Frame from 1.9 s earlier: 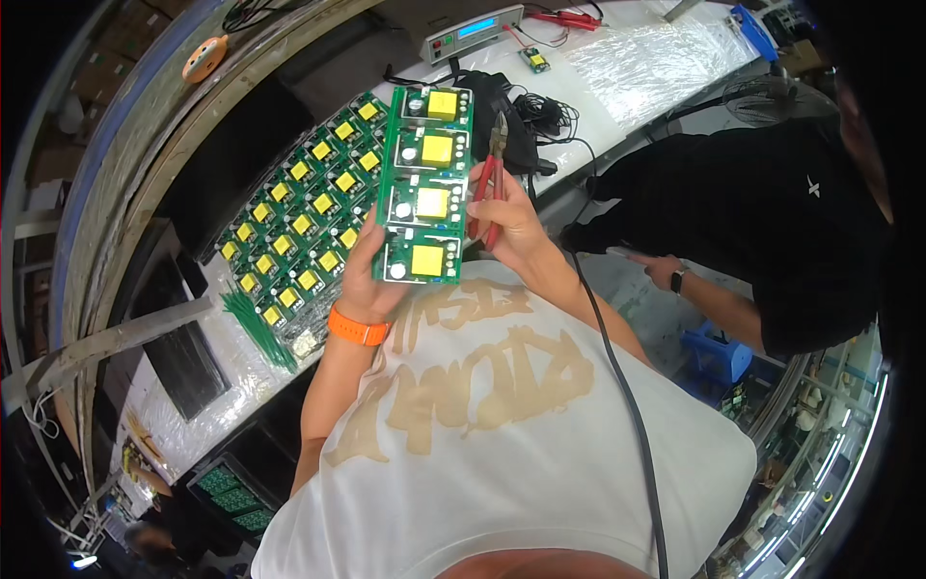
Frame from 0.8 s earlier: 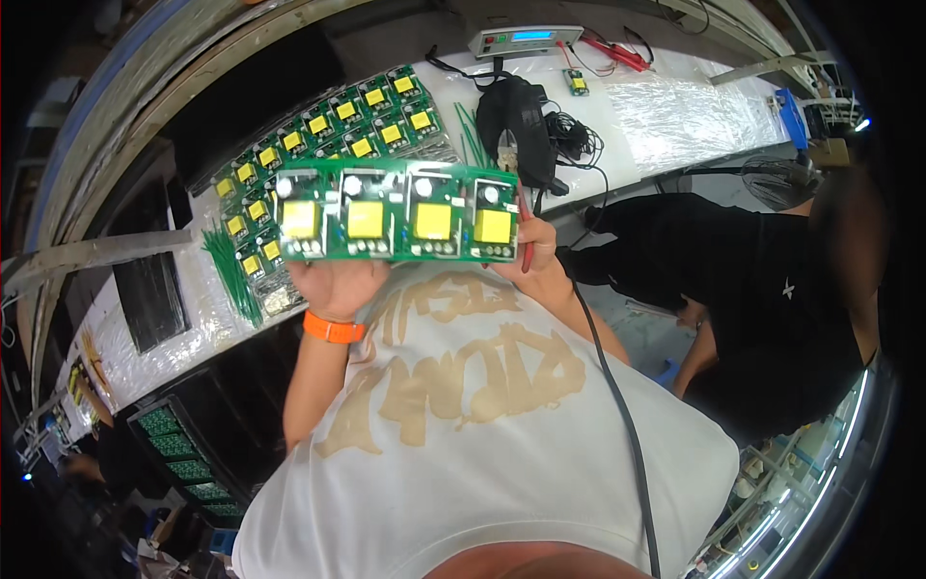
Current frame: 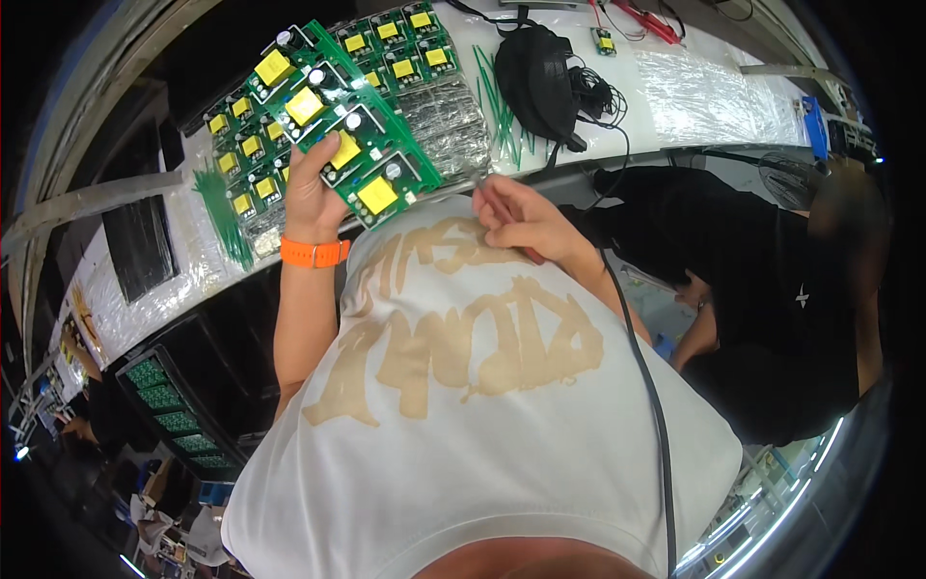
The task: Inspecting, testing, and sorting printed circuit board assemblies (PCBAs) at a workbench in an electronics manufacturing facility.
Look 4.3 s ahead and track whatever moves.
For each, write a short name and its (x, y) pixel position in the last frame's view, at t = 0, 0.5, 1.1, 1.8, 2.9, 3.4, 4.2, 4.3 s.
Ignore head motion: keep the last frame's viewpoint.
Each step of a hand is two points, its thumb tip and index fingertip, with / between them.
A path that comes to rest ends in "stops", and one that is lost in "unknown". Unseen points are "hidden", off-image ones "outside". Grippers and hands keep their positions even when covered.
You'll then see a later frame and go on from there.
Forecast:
red-handled cutting pliers: (499, 207) (481, 210) (473, 205) (470, 208) (481, 178) (463, 191) (457, 173) (457, 176)
green circuit board with yellow transformer: (382, 191) (378, 199) (376, 199) (374, 206) (376, 209) (377, 221) (390, 205) (392, 207)
green circuit board with yellow transformer: (349, 146) (350, 148) (351, 149) (352, 157) (353, 157) (357, 166) (374, 159) (376, 161)
green circuit board with yellow transformer: (311, 103) (316, 96) (321, 96) (322, 98) (325, 102) (333, 105) (349, 101) (351, 104)
green circuit board with yellow transformer: (279, 62) (289, 47) (293, 45) (294, 46) (297, 47) (311, 45) (325, 42) (327, 46)
thin green circuit board edge strip: (376, 101) (387, 100) (386, 98) (385, 101) (389, 111) (399, 117) (404, 106) (405, 107)
left hand: (334, 139)/(334, 107) (343, 146)/(340, 102) (343, 148)/(338, 101) (341, 153)/(335, 104) (347, 153)/(330, 102) (355, 161)/(338, 104) (373, 152)/(345, 97) (374, 154)/(345, 99)
right hand: (496, 234)/(479, 205) (492, 252)/(470, 226) (491, 245)/(470, 226) (490, 248)/(479, 227) (486, 228)/(478, 200) (479, 237)/(468, 212) (475, 216)/(474, 186) (476, 216)/(474, 185)

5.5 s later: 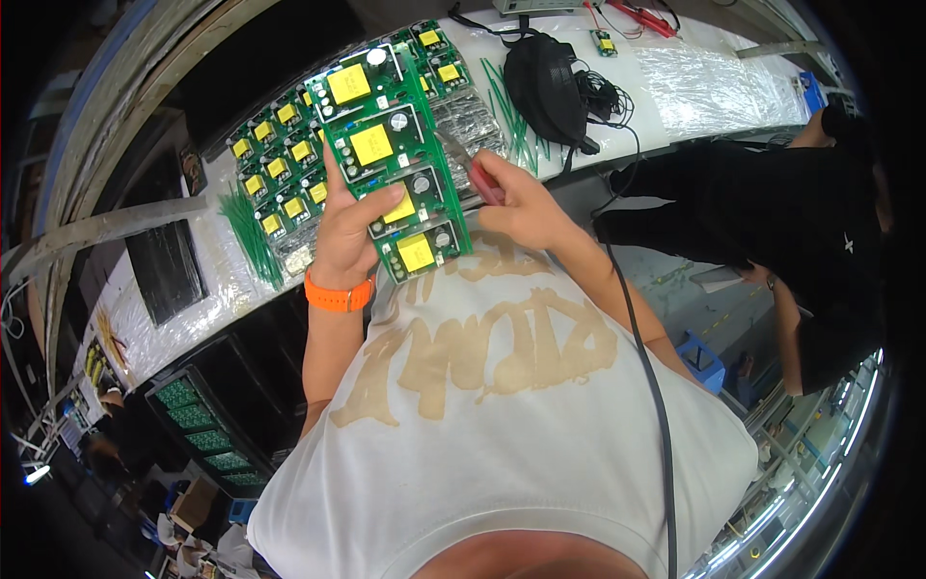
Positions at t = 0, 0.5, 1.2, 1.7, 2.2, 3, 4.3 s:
red-handled cutting pliers: (475, 171) (471, 164) (483, 147) (478, 145) (471, 137) (543, 134) (537, 153)
green circuit board with yellow transformer: (421, 250) (424, 242) (416, 258) (420, 261) (428, 255) (417, 223) (491, 180)
green circuit board with yellow transformer: (402, 200) (408, 194) (403, 211) (409, 214) (416, 207) (404, 179) (454, 183)
green circuit board with yellow transformer: (378, 142) (381, 137) (380, 152) (388, 154) (396, 151) (389, 138) (415, 189)
green circuit board with yellow transformer: (354, 81) (355, 74) (359, 88) (369, 88) (375, 87) (378, 103) (380, 195)
thin green circuit board edge strip: (438, 149) (438, 141) (440, 155) (447, 154) (449, 151) (525, 112) hidden
left hand: (401, 198)/(358, 125) (407, 192)/(348, 119) (404, 212)/(355, 125) (411, 215)/(361, 127) (422, 206)/(361, 123) (366, 155)/(384, 137) (417, 207)/(413, 188)
right hand: (483, 213)/(477, 193) (480, 206)/(478, 180) (488, 191)/(475, 161) (485, 189)/(470, 161) (481, 173)/(473, 143) (541, 159)/(545, 151) (537, 175)/(526, 167)

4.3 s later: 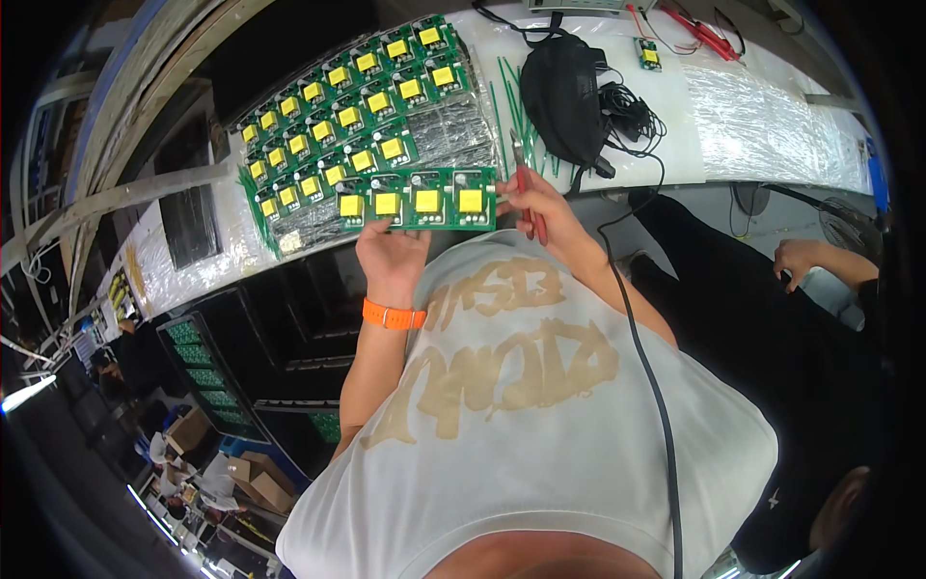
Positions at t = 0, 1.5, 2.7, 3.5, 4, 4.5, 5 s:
red-handled cutting pliers: (522, 177) (490, 177) (486, 238) (482, 231) (482, 232) (483, 226) (470, 236)
green circuit board with yellow transformer: (470, 198) (468, 173) stops
green circuit board with yellow transformer: (350, 204) (370, 203) hidden hidden hidden hidden hidden
thin green circuit board edge strip: (411, 227) (421, 207) hidden hidden hidden hidden hidden
left hand: (388, 217)/(391, 196) (396, 214)/(406, 218) (445, 197)/(482, 168) (444, 194)/(484, 169) (445, 196)/(485, 181) (448, 194)/(486, 181) (440, 190)/(477, 166)
right hand: (515, 202)/(508, 191) (474, 200)/(484, 184) (481, 256)/(476, 250) (480, 260)/(471, 240) (477, 257)/(469, 238) (474, 247)/(474, 236) (465, 259)/(458, 250)

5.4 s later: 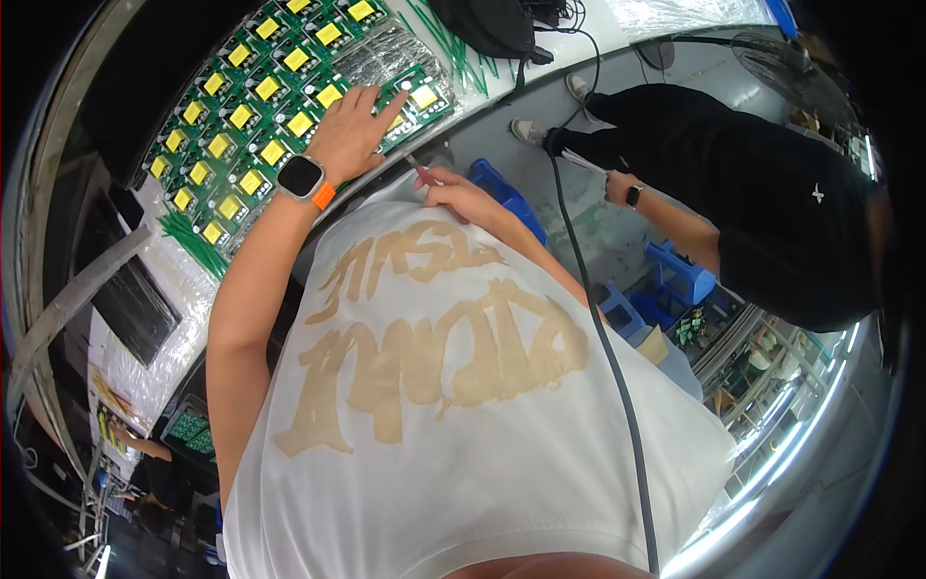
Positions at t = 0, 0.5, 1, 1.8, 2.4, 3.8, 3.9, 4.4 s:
red-handled cutting pliers: (424, 174) (424, 170) (425, 171) (422, 161) (405, 184) stops
left hand: (372, 148)/(404, 92) (370, 149)/(403, 92) (376, 142)/(404, 89) (404, 121)/(400, 80) (359, 153)/(364, 125) (375, 145)/(360, 130) stops
right hand: (431, 196)/(417, 189) (433, 200)/(416, 188) (435, 198)/(415, 186) (423, 193)/(412, 184) (412, 210)/(400, 202) (413, 213)/(394, 200) stops

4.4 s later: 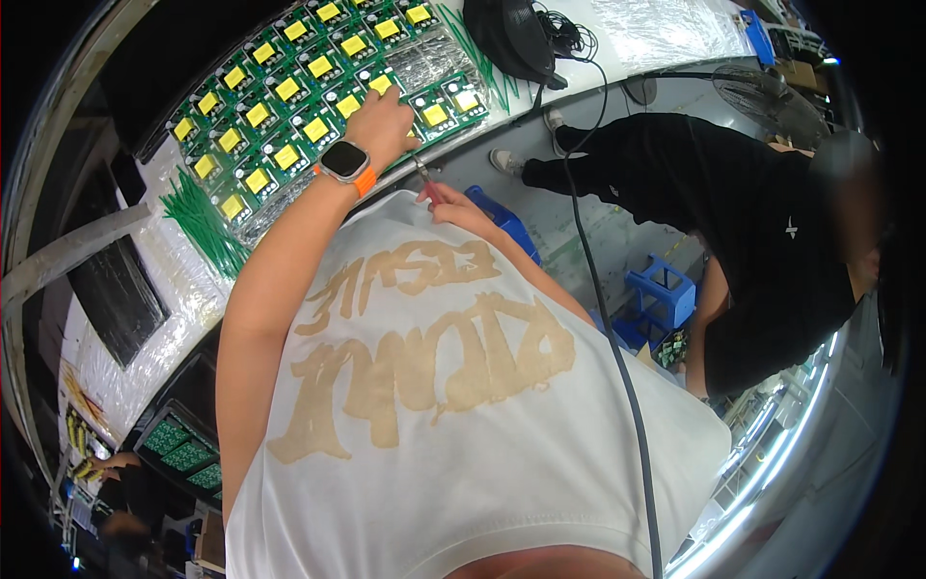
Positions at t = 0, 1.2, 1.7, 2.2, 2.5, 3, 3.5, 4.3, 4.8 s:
red-handled cutting pliers: (430, 187) (411, 197) (412, 199) (413, 199) (411, 197) (413, 189) (529, 175) (511, 120) (505, 112)
green circuit board with yellow transformer: (466, 100) (466, 100) (466, 100) (466, 100) (466, 100) (466, 100) (466, 100) (460, 90) (420, 61)
thin green circuit board edge strip: (433, 139) (433, 139) (433, 139) (433, 139) (433, 139) (430, 144) (522, 116) hidden hidden
left hand: (411, 143)/(396, 128) (360, 165)/(370, 133) (362, 161)/(368, 131) (380, 158)/(368, 137) (383, 160)/(370, 145) (385, 157)/(376, 144) (402, 150)/(398, 111) (457, 113)/(458, 69) (425, 92)/(433, 59)
right hand: (437, 215)/(418, 200) (420, 220)/(407, 215) (424, 223)/(408, 216) (425, 224)/(407, 216) (425, 219)/(411, 214) (423, 214)/(435, 212) (535, 197)/(534, 194) (504, 124)/(502, 135) (501, 122)/(499, 126)

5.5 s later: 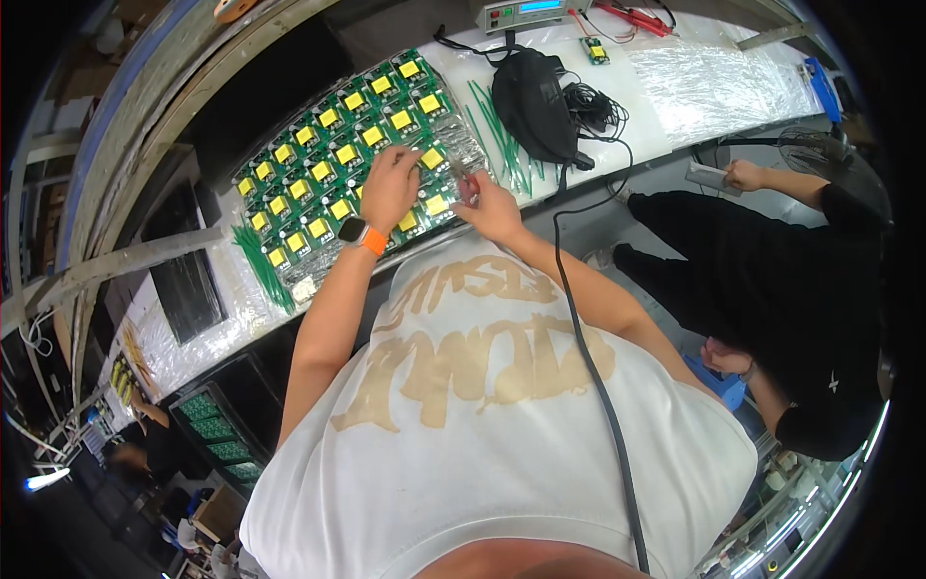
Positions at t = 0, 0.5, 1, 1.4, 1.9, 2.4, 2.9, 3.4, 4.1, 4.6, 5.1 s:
red-handled cutting pliers: (466, 185) (458, 192) (466, 189) (476, 185) (499, 137) (489, 127) (487, 123) (489, 121) (444, 189) (429, 197) (439, 201)
green circuit board with yellow transformer: (435, 204) (435, 204) (443, 210) (453, 211) (465, 155) (459, 147) (454, 141) stops
left hand: (421, 177)/(421, 155) (424, 191)/(424, 165) (435, 171)/(441, 146) (429, 176)/(438, 150) (426, 175)/(437, 149) (426, 174)/(435, 147) (438, 174)/(437, 147) (445, 166)/(435, 144) (379, 252)/(361, 223) (400, 249)/(393, 211) (409, 243)/(399, 206)
right hand: (461, 212)/(471, 193) (453, 215)/(469, 194) (461, 213)/(477, 192) (470, 214)/(486, 198) (483, 159)/(495, 147) (472, 151)/(487, 138) (468, 144)/(485, 132) (471, 139)/(486, 132) (446, 212)/(449, 191) (436, 230)/(434, 203) (438, 233)/(435, 206)

